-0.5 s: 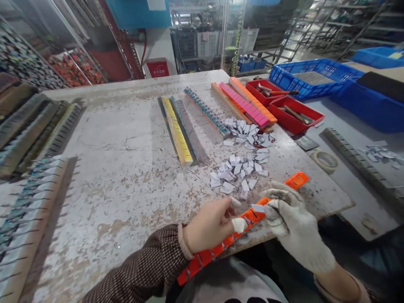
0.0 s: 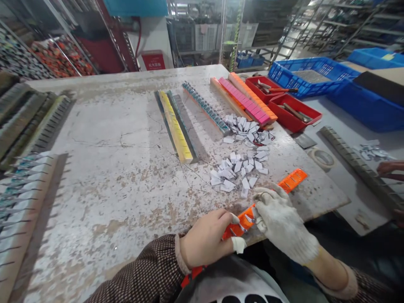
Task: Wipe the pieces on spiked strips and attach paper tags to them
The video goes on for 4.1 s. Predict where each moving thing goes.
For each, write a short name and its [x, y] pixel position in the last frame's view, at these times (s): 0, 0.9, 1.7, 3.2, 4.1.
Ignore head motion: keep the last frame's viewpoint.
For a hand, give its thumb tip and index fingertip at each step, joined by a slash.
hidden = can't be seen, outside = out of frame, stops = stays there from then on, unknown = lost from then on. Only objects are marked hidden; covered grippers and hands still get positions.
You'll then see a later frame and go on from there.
orange slotted strip: [244, 222] [239, 231] [237, 231] [237, 232] [250, 220]
small white paper tag: [255, 213] [249, 225] [248, 225] [243, 228] hidden
small white paper tag: hidden [238, 181] [258, 218] [251, 222] hidden
left hand: [242, 245]/[237, 228] [228, 186]/[235, 188] [234, 238]/[238, 230] [265, 210]/[263, 208] [260, 235]/[246, 246]
right hand: [260, 208]/[255, 209] [272, 203]/[272, 198] [260, 217]/[262, 218] [270, 206]/[266, 203] [272, 237]/[271, 236]

